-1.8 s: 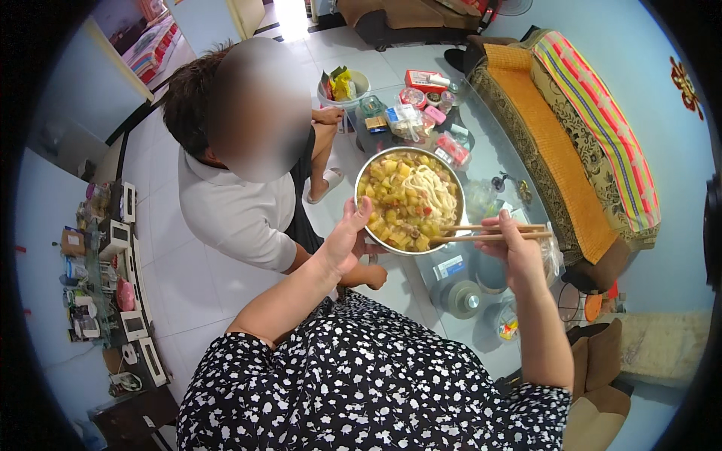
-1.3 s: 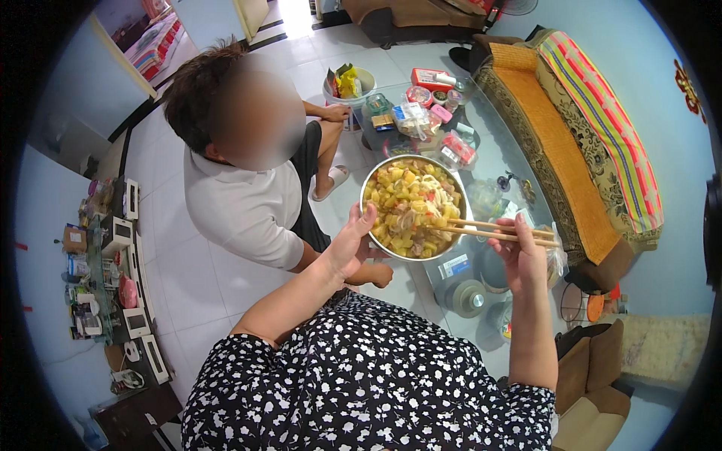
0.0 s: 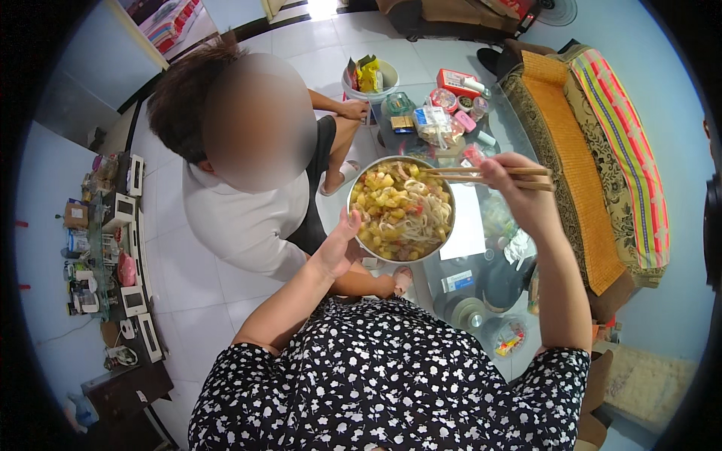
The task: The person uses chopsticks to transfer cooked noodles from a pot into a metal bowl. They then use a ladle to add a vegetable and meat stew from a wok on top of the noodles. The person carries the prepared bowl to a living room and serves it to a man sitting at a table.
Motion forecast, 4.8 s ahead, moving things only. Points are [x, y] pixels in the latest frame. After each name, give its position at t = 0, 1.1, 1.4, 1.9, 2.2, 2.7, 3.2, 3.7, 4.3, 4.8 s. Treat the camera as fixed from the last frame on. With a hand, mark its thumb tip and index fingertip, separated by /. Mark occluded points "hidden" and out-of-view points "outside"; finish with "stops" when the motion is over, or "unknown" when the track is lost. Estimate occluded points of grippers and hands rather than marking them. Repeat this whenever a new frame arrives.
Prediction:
metal bowl of noodles and stew: [400, 210] [417, 182] [423, 180] [423, 182] [425, 180] [425, 180] hidden hidden hidden hidden
pair of wooden chopsticks: [485, 177] [461, 186] [459, 188] [456, 192] [458, 191] [458, 191] hidden hidden hidden hidden
left hand: [353, 209]/[373, 203] [375, 176]/[394, 185] [394, 171]/[408, 181] [394, 172]/[403, 181] [390, 169]/[390, 179] [411, 253]/[417, 256] [407, 417]/[390, 414] outside outside outside
right hand: [486, 164]/[483, 169] [461, 183]/[449, 179] [458, 185]/[450, 182] [453, 190]/[446, 187] [448, 193]/[446, 195] [473, 327]/[467, 317] outside outside outside outside

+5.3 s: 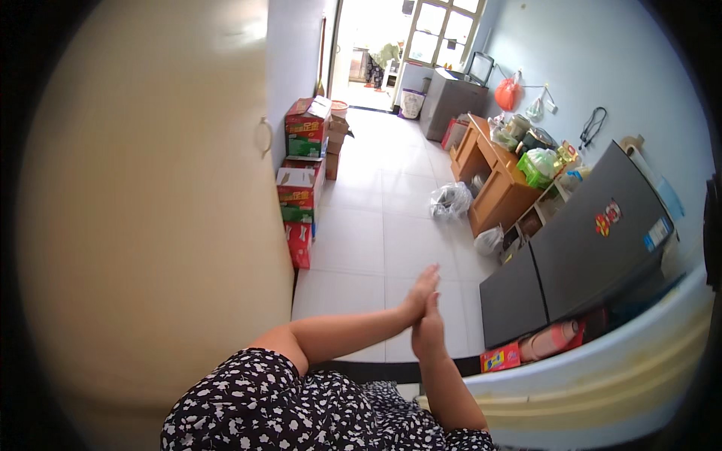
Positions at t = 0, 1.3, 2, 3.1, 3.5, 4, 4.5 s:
left hand: [437, 278]/[440, 271] [428, 102]/[427, 104] [407, 72]/[407, 71] [396, 59]/[396, 59] [402, 58]/[403, 60] [403, 58]/[404, 59] [412, 59]/[412, 60]
right hand: [449, 292]/[432, 282] [429, 97]/[425, 102] [409, 69]/[406, 73] [397, 56]/[395, 58] [405, 59]/[404, 62] [413, 62]/[412, 64] [422, 65]/[422, 67]

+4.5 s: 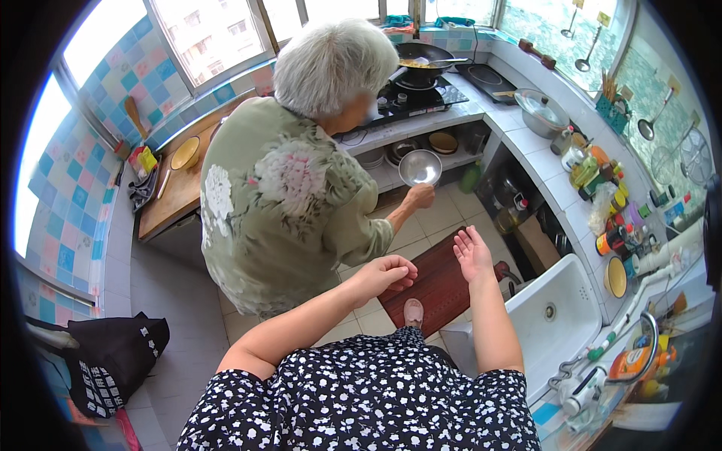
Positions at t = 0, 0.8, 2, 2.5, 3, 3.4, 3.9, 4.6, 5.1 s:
yellow enamel bowl with blue rim: [443, 142] [443, 142] [443, 142] [443, 142] [451, 150] [457, 155] [459, 120] [496, 117] [553, 215]
left hand: [407, 269]/[414, 273] [397, 180]/[403, 180] [408, 114]/[411, 116] [414, 133]/[414, 136] [421, 171]/[421, 174] [428, 161]/[428, 164] [450, 126]/[439, 137] [465, 108]/[460, 115] [475, 129]/[475, 137]
right hand: [472, 227]/[465, 227] [367, 134]/[364, 141] [442, 150]/[441, 153] [453, 157]/[452, 159] [446, 158]/[446, 163] [464, 160]/[465, 164] [480, 139]/[477, 142] [517, 130]/[504, 130] [565, 242]/[552, 238]

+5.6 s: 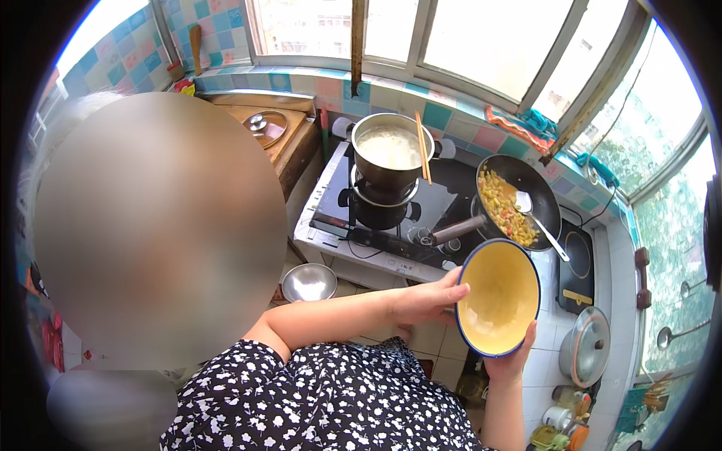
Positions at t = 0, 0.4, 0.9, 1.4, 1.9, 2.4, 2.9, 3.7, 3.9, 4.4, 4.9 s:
yellow enamel bowl with blue rim: [498, 298] [370, 173] [347, 187] [320, 180] [310, 182] [316, 181] [298, 150] [289, 146] [294, 145] [307, 144] [316, 150]
pair of wooden chopsticks: [423, 147] [423, 147] [428, 144] [433, 134] [416, 133] [433, 140] [429, 136] [423, 140] [428, 150] [434, 179] [429, 166]
bunch of cooked noodles: [388, 149] [388, 149] [388, 149] [388, 149] [388, 149] [389, 149] [386, 141] [388, 146] [389, 151] [390, 163] [385, 156]
left hand: [470, 285]/[477, 269] [338, 195]/[349, 182] [316, 212]/[325, 200] [289, 205]/[300, 194] [279, 207]/[291, 197] [284, 204]/[295, 196] [268, 163]/[284, 162] [262, 158]/[279, 158] unknown
right hand: [538, 321]/[511, 296] [454, 167]/[446, 143] [436, 163]/[429, 153] [432, 122]/[431, 134] [428, 110]/[424, 124] [436, 122]/[432, 132] [456, 121]/[449, 128] [437, 127]/[428, 137] [444, 137]/[433, 147] [458, 175]/[444, 178] [460, 168]/[445, 170]

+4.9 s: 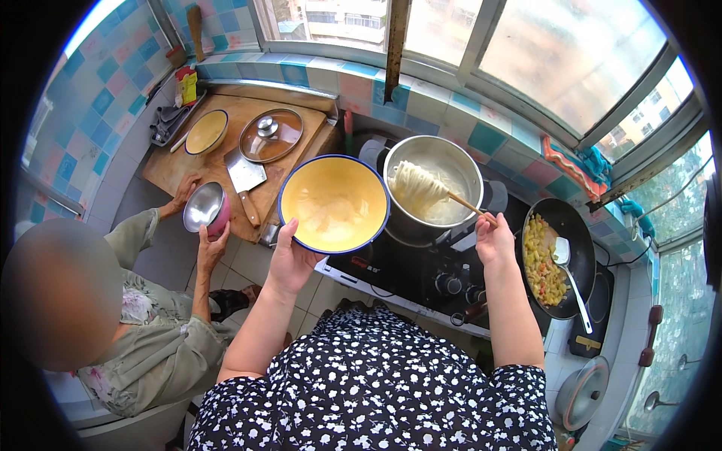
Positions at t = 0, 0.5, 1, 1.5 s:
yellow enamel bowl with blue rim: [334, 204] [361, 205] [399, 185] [433, 175]
pair of wooden chopsticks: [468, 205] [505, 174] [570, 91] [521, 179]
bunch of cooked noodles: [419, 187] [444, 165] [485, 81] [431, 189]
left hand: [294, 217]/[316, 205] [319, 215]/[341, 203] [361, 184]/[376, 182] [389, 171]/[406, 171]
right hand: [502, 213]/[486, 214] [543, 183]/[526, 185] [619, 127]/[600, 120] [572, 154]/[540, 171]

